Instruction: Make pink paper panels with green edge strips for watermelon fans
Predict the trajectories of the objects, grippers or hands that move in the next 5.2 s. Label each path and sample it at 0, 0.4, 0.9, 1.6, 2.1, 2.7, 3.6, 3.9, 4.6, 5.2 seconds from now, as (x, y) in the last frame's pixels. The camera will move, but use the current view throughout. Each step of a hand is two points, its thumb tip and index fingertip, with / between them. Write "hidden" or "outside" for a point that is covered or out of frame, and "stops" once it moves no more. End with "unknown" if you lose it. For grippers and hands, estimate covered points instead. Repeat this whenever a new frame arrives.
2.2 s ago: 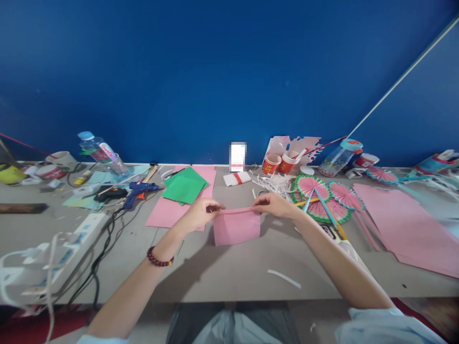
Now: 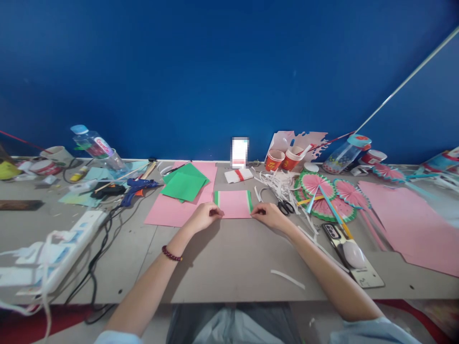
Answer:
left hand: (221, 216)/(222, 216) (221, 215)/(223, 216) (223, 216)/(224, 218) (222, 215)/(222, 216) (222, 224)/(230, 223) (231, 238)/(234, 223) (232, 239)/(233, 222) (234, 239)/(234, 220) (231, 239)/(233, 224) (226, 233)/(229, 228)
right hand: (254, 216)/(253, 217) (255, 215)/(253, 216) (257, 215)/(249, 219) (254, 219)/(251, 222) (252, 226)/(247, 221) (248, 230)/(242, 219) (247, 232)/(240, 218) (245, 233)/(236, 218) (248, 231)/(242, 219) (249, 231)/(244, 220)

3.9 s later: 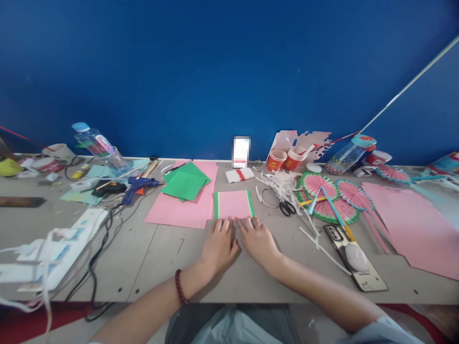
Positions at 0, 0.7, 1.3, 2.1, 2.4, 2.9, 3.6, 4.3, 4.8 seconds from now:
pink paper panel with green edge strips: (234, 204) (234, 205) (234, 205) (233, 205) (233, 205) (233, 207) (243, 212) (241, 214) (239, 215)
left hand: (234, 239)/(234, 220) (231, 239)/(233, 224) (227, 233)/(229, 228) (223, 219)/(226, 221) (222, 219)/(225, 220) (219, 213)/(224, 208) (230, 221)/(233, 220) (223, 221)/(229, 215) (220, 211)/(226, 208)
right hand: (246, 234)/(237, 218) (249, 232)/(243, 219) (250, 232)/(245, 220) (248, 218)/(247, 218) (245, 218)/(246, 219) (246, 219)/(243, 223) (241, 228)/(232, 223) (257, 214)/(251, 210) (261, 210)/(254, 207)

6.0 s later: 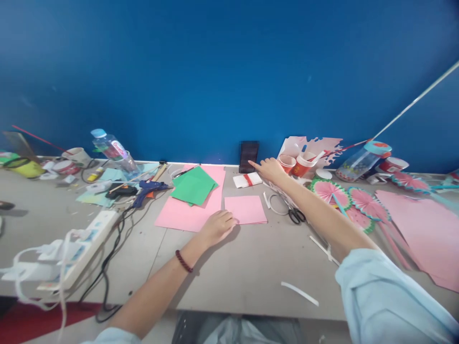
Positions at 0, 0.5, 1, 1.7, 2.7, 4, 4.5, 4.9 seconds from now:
right hand: (260, 169)/(250, 160) (260, 195)/(257, 195) (261, 222)/(260, 223) stops

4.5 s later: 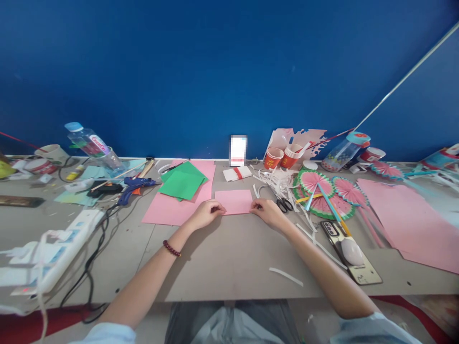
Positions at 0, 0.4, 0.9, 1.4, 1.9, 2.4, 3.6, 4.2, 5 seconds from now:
left hand: (225, 211)/(224, 214) (226, 212)/(223, 214) (226, 211)/(223, 213) (226, 211)/(225, 213) (224, 216)/(229, 218) (226, 223)/(228, 226) (234, 231)/(236, 216) (233, 230)/(235, 216) (231, 229)/(232, 220)
right hand: (252, 210)/(251, 211) (252, 210)/(251, 211) (252, 210)/(253, 210) (253, 210)/(252, 211) (252, 210)/(247, 213) (252, 218)/(248, 219) (249, 225)/(242, 213) (248, 224)/(241, 212) (249, 224)/(244, 214)

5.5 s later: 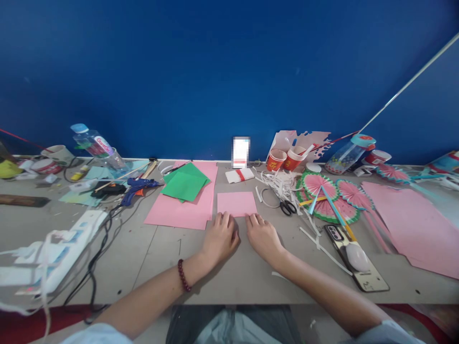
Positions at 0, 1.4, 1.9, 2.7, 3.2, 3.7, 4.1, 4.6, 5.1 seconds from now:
left hand: (233, 232)/(234, 220) (225, 215)/(228, 218) (226, 211)/(230, 209) (234, 217)/(232, 218) (222, 212)/(231, 206) (227, 215)/(237, 211) (221, 212)/(225, 215) (224, 212)/(226, 215) (225, 210)/(229, 213)
right hand: (252, 228)/(246, 215) (250, 216)/(249, 216) (256, 210)/(251, 213) (242, 225)/(237, 221) (254, 220)/(249, 215) (257, 213)/(250, 212) (251, 213)/(251, 214) (253, 212)/(252, 216) (256, 210)/(254, 214)

